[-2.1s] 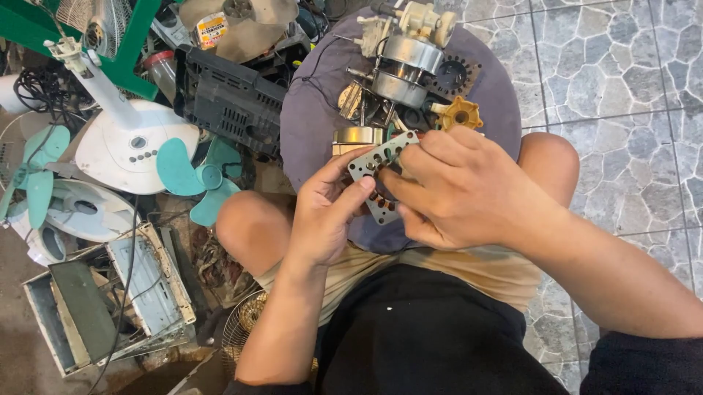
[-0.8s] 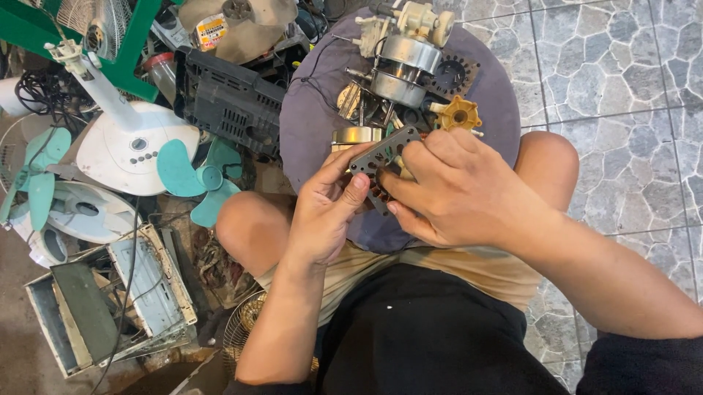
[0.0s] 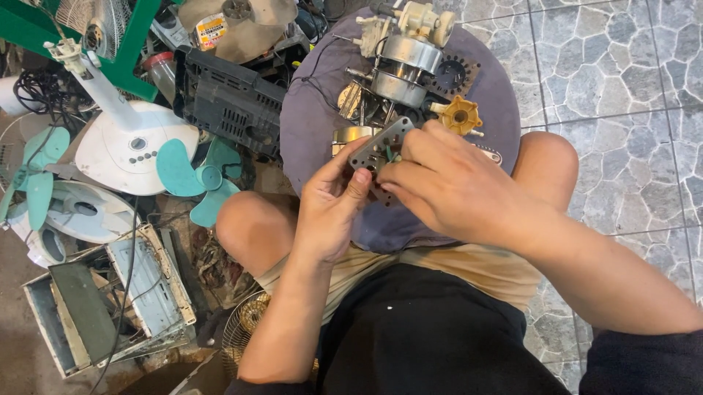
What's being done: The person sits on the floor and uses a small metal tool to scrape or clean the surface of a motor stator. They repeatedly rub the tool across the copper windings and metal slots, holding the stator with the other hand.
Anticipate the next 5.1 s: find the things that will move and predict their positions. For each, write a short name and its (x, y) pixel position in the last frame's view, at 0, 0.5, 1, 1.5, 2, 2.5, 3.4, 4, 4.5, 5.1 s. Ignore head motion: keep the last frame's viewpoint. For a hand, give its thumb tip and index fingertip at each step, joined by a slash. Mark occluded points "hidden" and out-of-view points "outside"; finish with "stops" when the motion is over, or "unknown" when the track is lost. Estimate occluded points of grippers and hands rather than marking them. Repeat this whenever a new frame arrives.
grey square motor stator with copper windings: (390, 165) (399, 178) (404, 187) (403, 186) (390, 175) (391, 175) (390, 170) (397, 187) (401, 187) (393, 186)
left hand: (367, 173)/(367, 140) (370, 175)/(376, 146) (371, 184)/(378, 159) (386, 190)/(382, 159) (369, 182)/(366, 154) (365, 181)/(369, 149) (367, 183)/(365, 150) (375, 189)/(377, 156) (380, 190)/(380, 154) (374, 188)/(372, 161)
right hand: (385, 185)/(386, 176) (391, 143)/(398, 137) (391, 160)/(394, 149) (391, 156)/(395, 151) (411, 183)/(395, 176) (391, 202)/(384, 176) (390, 190)/(393, 181) (387, 164)/(390, 155) (390, 151)/(399, 146) (402, 166)/(387, 161)

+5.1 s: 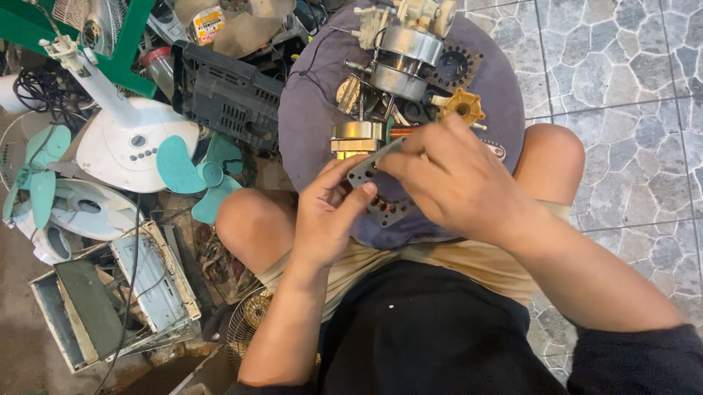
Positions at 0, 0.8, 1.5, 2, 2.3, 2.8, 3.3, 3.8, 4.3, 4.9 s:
grey square motor stator with copper windings: (391, 183) (390, 177) (389, 166) (395, 172) (398, 181) (399, 188) (391, 180) (383, 173) (386, 173) (387, 166)
left hand: (371, 185)/(370, 157) (365, 182)/(365, 149) (365, 180)/(359, 145) (373, 182)/(372, 147) (376, 187)/(377, 151) (386, 190)/(379, 157) (373, 183)/(371, 155) (365, 180)/(358, 148) (361, 184)/(363, 149) (368, 182)/(358, 146)
right hand: (399, 163)/(384, 158) (395, 190)/(391, 182) (391, 184)/(390, 172) (384, 166)/(383, 158) (384, 155)/(389, 151) (388, 156)/(387, 161) (392, 173)/(382, 166) (397, 180)/(385, 175) (385, 198)/(379, 180) (381, 189)/(388, 178)

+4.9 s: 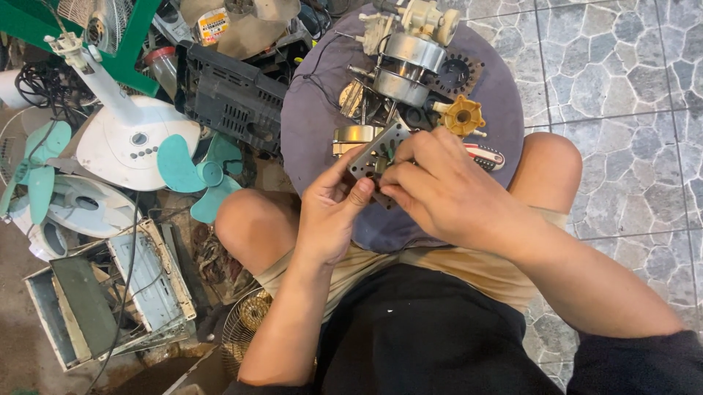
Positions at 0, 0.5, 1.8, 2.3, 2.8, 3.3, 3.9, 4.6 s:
grey square motor stator with copper windings: (390, 168) (395, 179) (400, 178) (401, 181) (394, 178) stops
left hand: (371, 182)/(362, 147) (372, 189)/(374, 152) (379, 190)/(377, 151) (385, 189)/(376, 152) (372, 183)/(369, 153) (368, 184)/(365, 156) stops
right hand: (385, 190)/(392, 179) (385, 159)/(390, 159) (391, 151)/(400, 146) (395, 155)/(403, 150) (404, 176)/(392, 171) (412, 175)/(398, 178) (396, 185)/(390, 181) (391, 214)/(382, 179)

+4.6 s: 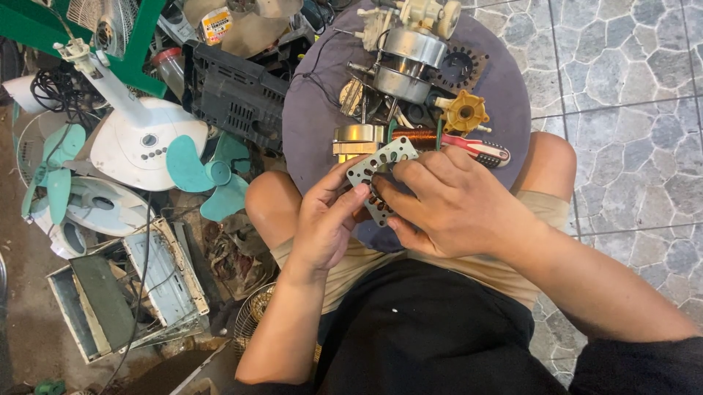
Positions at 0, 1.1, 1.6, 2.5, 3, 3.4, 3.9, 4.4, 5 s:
grey square motor stator with copper windings: (390, 180) (401, 173) (404, 175) (407, 184) (399, 185) (397, 184) (395, 176) stops
left hand: (364, 188)/(367, 156) (375, 183)/(375, 150) (375, 183)/(376, 149) (381, 189)/(384, 155) (380, 188)/(377, 157) (376, 187)/(375, 158) (366, 180)/(373, 150) stops
right hand: (388, 218)/(378, 182) (393, 181)/(392, 172) (393, 177)/(394, 167) (394, 161)/(401, 153) (402, 169)/(396, 164) (406, 190)/(396, 187) (396, 202)/(387, 190) (401, 187)/(403, 177) (405, 180)/(407, 177)

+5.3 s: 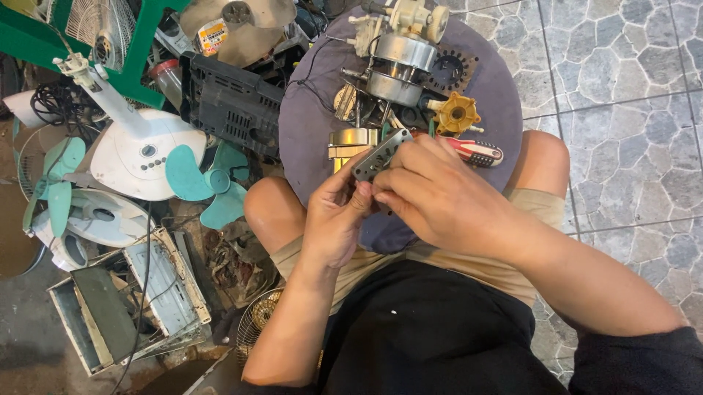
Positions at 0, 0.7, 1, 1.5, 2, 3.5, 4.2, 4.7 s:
grey square motor stator with copper windings: (390, 171) (398, 184) (398, 184) (399, 187) (399, 190) (392, 183) stops
right hand: (377, 196)/(383, 192) (373, 167)/(380, 160) (374, 166)/(383, 159) (372, 170)/(383, 164) (376, 173)/(383, 168) (404, 176)/(393, 178) (394, 208)/(393, 195) (399, 185)/(412, 181)

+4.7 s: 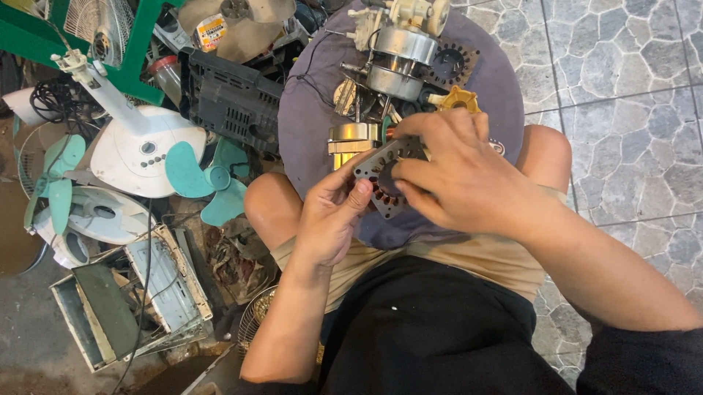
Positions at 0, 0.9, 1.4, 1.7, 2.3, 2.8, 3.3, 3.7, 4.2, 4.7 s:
grey square motor stator with copper windings: (393, 177) (399, 182) (403, 186) (407, 191) (407, 186) (401, 183) (396, 179) stops
left hand: (367, 185)/(370, 152) (370, 187)/(378, 154) (377, 193)/(378, 165) (382, 196)/(385, 176) (383, 191)/(384, 161) (373, 187)/(374, 162) (364, 182)/(366, 159) (361, 180)/(371, 155) (362, 183)/(368, 155) (369, 185)/(369, 157)
right hand: (399, 182)/(412, 178) (381, 158)/(391, 153) (384, 171)/(387, 163) (389, 178)/(396, 177) (380, 170)/(385, 169) (389, 165)/(385, 164) (404, 194)/(386, 177) (391, 201)/(393, 188) (390, 198)/(387, 190) (391, 200)/(399, 194)

